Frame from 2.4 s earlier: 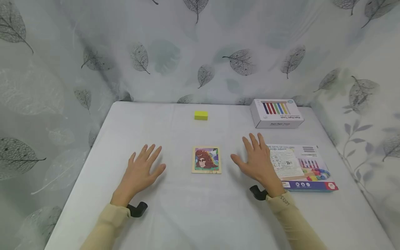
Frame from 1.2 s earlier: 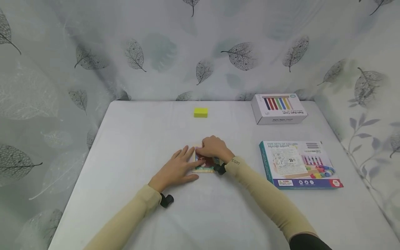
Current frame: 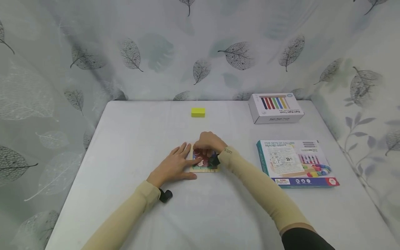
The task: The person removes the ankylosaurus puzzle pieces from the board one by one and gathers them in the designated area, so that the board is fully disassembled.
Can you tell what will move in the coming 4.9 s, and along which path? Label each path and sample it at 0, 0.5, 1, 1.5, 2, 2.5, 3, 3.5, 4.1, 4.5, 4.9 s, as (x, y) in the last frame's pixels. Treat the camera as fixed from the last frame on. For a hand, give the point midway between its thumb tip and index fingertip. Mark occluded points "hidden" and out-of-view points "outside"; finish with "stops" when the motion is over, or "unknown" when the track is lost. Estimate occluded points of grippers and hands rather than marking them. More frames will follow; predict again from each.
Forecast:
pink and red corner puzzle piece: (196, 151) (196, 151) (196, 150) (196, 149) (196, 148) (196, 148) (219, 142) (226, 152) (226, 153) hidden hidden
right hand: (200, 151) (195, 150) (198, 148) (198, 149) (196, 145) (198, 148) (219, 138) (227, 148) (223, 146) (207, 151) (202, 154)

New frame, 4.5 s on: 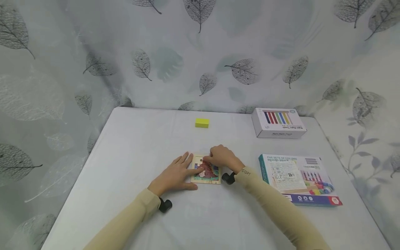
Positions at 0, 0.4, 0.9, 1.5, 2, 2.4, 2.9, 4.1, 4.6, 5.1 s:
purple and red edge puzzle piece: (206, 160) hidden hidden hidden hidden hidden hidden (207, 161) (209, 159) (220, 159)
right hand: (210, 161) (205, 163) (207, 162) (208, 163) (208, 163) (208, 163) (207, 162) (207, 159) (209, 163) (223, 160)

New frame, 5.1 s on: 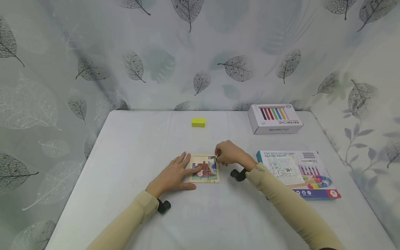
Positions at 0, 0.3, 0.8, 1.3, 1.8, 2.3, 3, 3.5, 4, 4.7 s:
purple and red edge puzzle piece: (216, 158) (223, 156) (236, 157) (235, 159) (236, 159) (236, 159) (236, 160) hidden hidden hidden
right hand: (219, 159) (225, 159) (237, 157) (238, 159) (238, 159) (238, 160) (237, 157) (223, 158) (211, 157) (212, 155)

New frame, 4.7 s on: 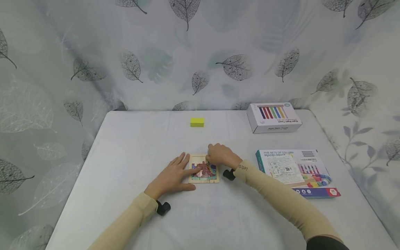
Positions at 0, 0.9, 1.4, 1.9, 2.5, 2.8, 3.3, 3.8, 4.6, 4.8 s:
blue and white corner puzzle piece: (211, 160) (212, 157) (226, 155) (248, 160) stops
right hand: (211, 155) (211, 158) (229, 153) (251, 158) (250, 158) (249, 158) (249, 157) (243, 153) (212, 161) (207, 162)

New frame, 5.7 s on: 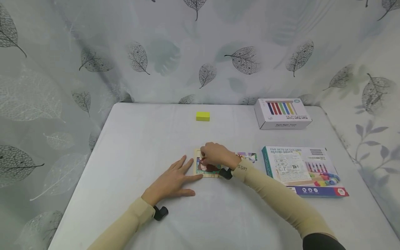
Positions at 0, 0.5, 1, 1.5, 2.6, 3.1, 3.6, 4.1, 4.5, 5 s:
blue and red edge puzzle piece: (201, 161) (202, 160) (203, 160) (203, 163) (201, 162) (211, 153) (231, 161) (232, 166) stops
right hand: (205, 161) (205, 162) (204, 161) (204, 162) (202, 165) (211, 155) (234, 161) (236, 166) stops

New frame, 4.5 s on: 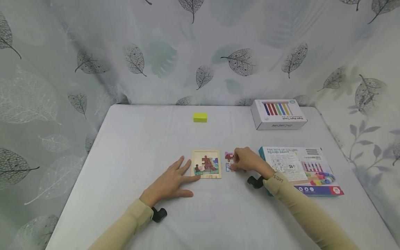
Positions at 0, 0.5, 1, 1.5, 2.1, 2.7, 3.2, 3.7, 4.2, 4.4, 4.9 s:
dark red center puzzle piece: (207, 162) (207, 162) (207, 162) (207, 162) (207, 161) (208, 162) (208, 160) (230, 158) (243, 166) stops
right hand: (235, 166) (234, 166) (223, 159) (207, 162) (207, 163) (209, 161) (212, 158) (233, 155) (246, 162) (245, 163) (242, 160)

